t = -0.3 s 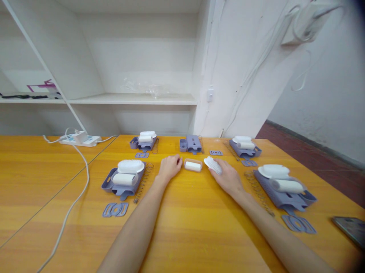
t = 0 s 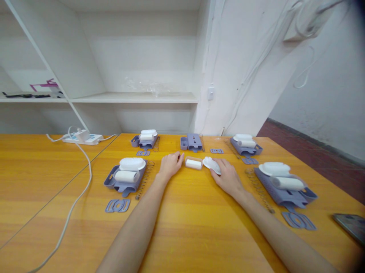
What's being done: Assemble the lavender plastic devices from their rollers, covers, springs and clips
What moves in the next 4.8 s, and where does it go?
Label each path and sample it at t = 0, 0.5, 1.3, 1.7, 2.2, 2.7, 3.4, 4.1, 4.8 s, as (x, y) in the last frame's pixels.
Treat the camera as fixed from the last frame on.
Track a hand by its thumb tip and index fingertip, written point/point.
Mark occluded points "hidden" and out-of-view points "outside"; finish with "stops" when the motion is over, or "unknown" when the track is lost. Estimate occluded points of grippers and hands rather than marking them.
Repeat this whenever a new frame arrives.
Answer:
white oval cover: (212, 165) (212, 165) (211, 166) (213, 164) (219, 159) (220, 155) stops
white roller: (194, 164) (194, 164) (195, 161) (190, 160) (188, 158) (184, 157) (180, 155) (177, 154) (177, 154)
translucent roller cap: (194, 160) (194, 160) (196, 159) (191, 158) (189, 156) (185, 155) (181, 154) (178, 152) (178, 152)
lavender slotted device body: (194, 142) (194, 142) (194, 142) (194, 142) (194, 142) (194, 142) (194, 142) (198, 207) (196, 171)
left hand: (183, 155)/(180, 159) (185, 155)/(181, 156) (197, 165)/(197, 160) (194, 161)/(190, 158) (192, 160)/(188, 157) (187, 158)/(183, 155) (183, 155)/(178, 154) (179, 153)/(175, 151) (179, 154)/(174, 151)
right hand: (214, 169)/(212, 160) (215, 167)/(212, 161) (211, 172)/(208, 162) (215, 170)/(211, 161) (226, 164)/(219, 159) (222, 164)/(219, 156) (198, 158)/(194, 150) (203, 201)/(192, 190) (201, 175)/(201, 161)

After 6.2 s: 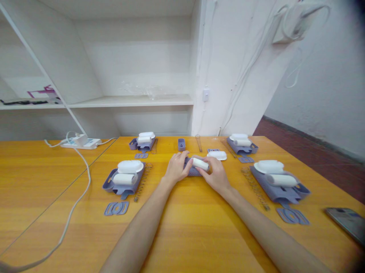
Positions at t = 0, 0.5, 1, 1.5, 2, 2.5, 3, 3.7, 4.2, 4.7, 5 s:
white roller: (200, 164) (212, 165) (211, 166) (213, 165) (218, 160) (217, 165) (206, 161) (206, 163) (204, 163) stops
translucent roller cap: (200, 161) (213, 163) hidden hidden hidden (223, 164) (226, 167) stops
lavender slotted device body: (192, 168) (187, 162) stops
left hand: (192, 160)/(190, 154) (184, 155)/(184, 151) (189, 158)/(186, 152) (189, 159)/(186, 152) (189, 158)/(186, 152) (188, 158)/(186, 152) (188, 158)/(186, 152) (195, 161)/(189, 156) (194, 161)/(188, 157) (192, 161)/(188, 156) (190, 160)/(187, 155)
right hand: (199, 168)/(203, 161) (209, 166)/(213, 162) (209, 166)/(209, 162) (212, 164)/(214, 161) (217, 161)/(217, 156) (221, 160)/(218, 152) (206, 166)/(202, 159) (207, 163)/(206, 154) (203, 161)/(203, 154) (202, 163)/(203, 154) (196, 173)/(201, 158)

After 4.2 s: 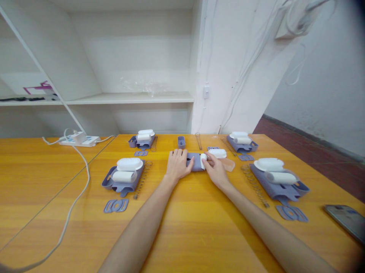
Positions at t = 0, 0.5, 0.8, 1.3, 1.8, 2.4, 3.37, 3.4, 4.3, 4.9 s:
right hand: (203, 159)/(203, 152) (202, 161)/(203, 152) (196, 170)/(201, 155) (196, 172)/(202, 156) (196, 173)/(201, 156) (198, 174)/(201, 158) (198, 171)/(201, 158) (199, 171)/(201, 158) (199, 172)/(200, 154) (198, 169)/(201, 168)

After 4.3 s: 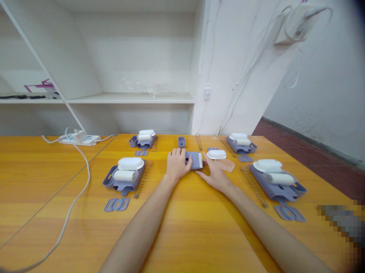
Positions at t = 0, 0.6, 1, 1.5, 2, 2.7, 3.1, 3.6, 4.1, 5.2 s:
translucent roller cap: (226, 165) (229, 164) (233, 164) (224, 162) (217, 163) (215, 162) (212, 162) (211, 162) (210, 160) (207, 165)
right hand: (199, 172)/(201, 154) (199, 169)/(201, 168) (207, 163)/(206, 158) (220, 166)/(221, 154) (212, 166)/(213, 160) (211, 162)/(215, 154) (209, 162)/(214, 155) (207, 164)/(212, 155) (206, 162)/(213, 153) (210, 159)/(207, 151)

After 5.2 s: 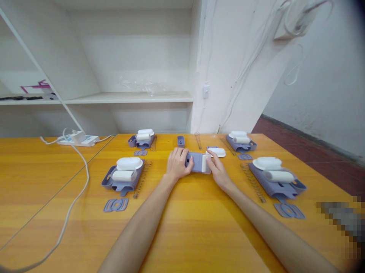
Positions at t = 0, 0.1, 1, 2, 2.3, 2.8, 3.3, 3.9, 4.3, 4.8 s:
right hand: (209, 158)/(206, 150) (207, 159)/(205, 151) (194, 173)/(206, 149) (194, 172)/(201, 155) (195, 171)/(200, 159) (195, 170)/(200, 158) (198, 166)/(202, 158) (212, 157)/(211, 150) (214, 159)/(211, 151) (214, 159)/(215, 154)

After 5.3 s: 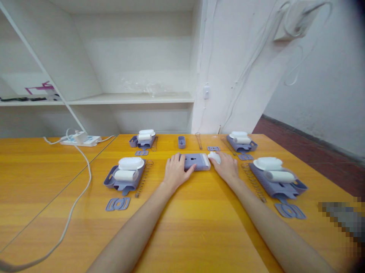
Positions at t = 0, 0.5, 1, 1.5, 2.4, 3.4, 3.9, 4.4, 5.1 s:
white oval cover: (215, 158) (213, 153) (202, 156) (198, 156) (194, 159) (194, 157) stops
left hand: (195, 165)/(187, 158) (196, 167)/(189, 156) (196, 168)/(190, 155) (196, 168)/(190, 155) (196, 168)/(190, 154) (192, 164)/(188, 152) (191, 163)/(187, 150) (191, 163)/(187, 150) (196, 168)/(184, 157)
right hand: (213, 158)/(215, 153) (212, 156)/(211, 148) (204, 162)/(201, 149) (205, 160)/(202, 150) (201, 163)/(199, 156) (200, 162)/(198, 152) (199, 162)/(199, 154) stops

